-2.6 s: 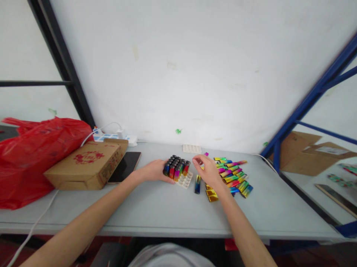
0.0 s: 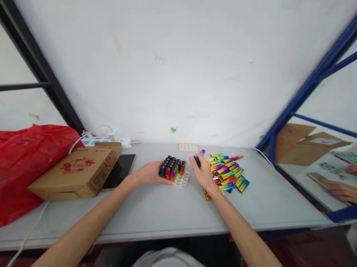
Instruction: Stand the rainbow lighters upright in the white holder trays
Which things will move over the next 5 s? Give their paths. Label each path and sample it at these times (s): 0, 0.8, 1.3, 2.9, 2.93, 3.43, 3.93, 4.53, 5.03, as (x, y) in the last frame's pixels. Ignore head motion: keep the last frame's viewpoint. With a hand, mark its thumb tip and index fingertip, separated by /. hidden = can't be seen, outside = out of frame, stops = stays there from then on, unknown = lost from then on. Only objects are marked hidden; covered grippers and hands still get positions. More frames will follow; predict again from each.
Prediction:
blue and gold lighter: (197, 162) (182, 171) stops
green and gold lighter: hidden hidden hidden (215, 156) (216, 153) (201, 158) (199, 159) (199, 160) (187, 173)
right hand: (190, 157)/(193, 164) (179, 171)/(180, 170) (180, 171)/(180, 170) (215, 153)/(215, 153) (215, 153)/(215, 153) (199, 152)/(200, 158) (192, 156)/(197, 167) (193, 157)/(194, 165) (184, 168)/(185, 170)

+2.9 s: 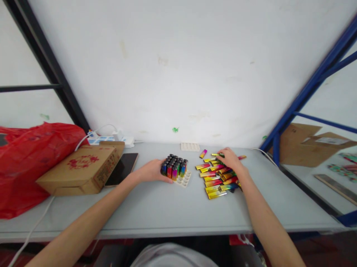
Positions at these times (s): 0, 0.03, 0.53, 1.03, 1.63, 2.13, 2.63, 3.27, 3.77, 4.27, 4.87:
green and gold lighter: (218, 156) (218, 154) (202, 157) (200, 158) (200, 158) (189, 171) (184, 172) stops
right hand: (218, 153)/(217, 153) (218, 153)/(217, 153) (201, 150)/(201, 157) (193, 155)/(199, 166) (194, 156)/(196, 164) (186, 166)/(187, 168) (181, 172)/(184, 171) (201, 157)/(201, 162) (211, 161)/(208, 159) (209, 158)/(207, 158) (206, 148)/(203, 154)

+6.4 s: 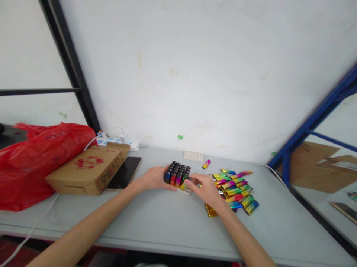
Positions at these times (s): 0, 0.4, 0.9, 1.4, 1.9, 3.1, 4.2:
magenta and gold lighter: (206, 164) (206, 164) (206, 162) (209, 160) (211, 159) (205, 170) (197, 173)
right hand: (184, 181)/(186, 184) (181, 183)/(187, 186) (205, 160)/(207, 158) (209, 165)/(210, 162) (209, 161)/(208, 160) (199, 166)/(203, 176) (194, 167)/(196, 174)

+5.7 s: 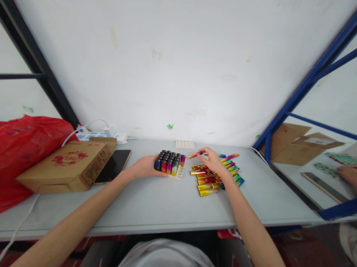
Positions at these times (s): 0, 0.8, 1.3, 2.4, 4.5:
orange-red and gold lighter: (194, 156) (200, 154) (192, 153) (183, 163) (182, 163)
right hand: (198, 155)/(197, 155) (192, 150)/(197, 160) (191, 152)/(189, 157) (183, 162)/(187, 166) unknown

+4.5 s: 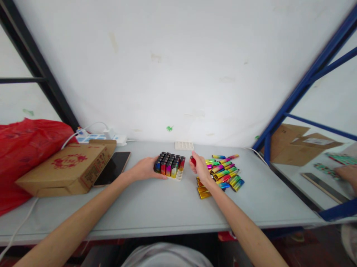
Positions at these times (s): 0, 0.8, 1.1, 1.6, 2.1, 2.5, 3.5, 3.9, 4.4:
red and gold lighter: hidden (190, 167) (183, 168) (181, 165) stops
green and gold lighter: hidden hidden hidden hidden (208, 160) (208, 147) (193, 163) (192, 162) (185, 168)

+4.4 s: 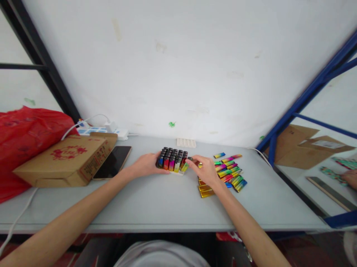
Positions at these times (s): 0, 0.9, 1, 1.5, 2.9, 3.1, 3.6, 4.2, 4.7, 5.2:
pink and gold lighter: hidden hidden hidden (229, 159) (204, 157) (202, 160) (198, 156) (186, 167) (184, 168) (183, 168)
right hand: (186, 161)/(188, 164) (181, 165)/(188, 170) (188, 159)/(194, 166) (223, 158)/(230, 157) (198, 152)/(202, 162) (195, 156)/(202, 166) (193, 155)/(194, 162) (184, 166)/(189, 173) (184, 166)/(190, 174) (196, 162)/(194, 162)

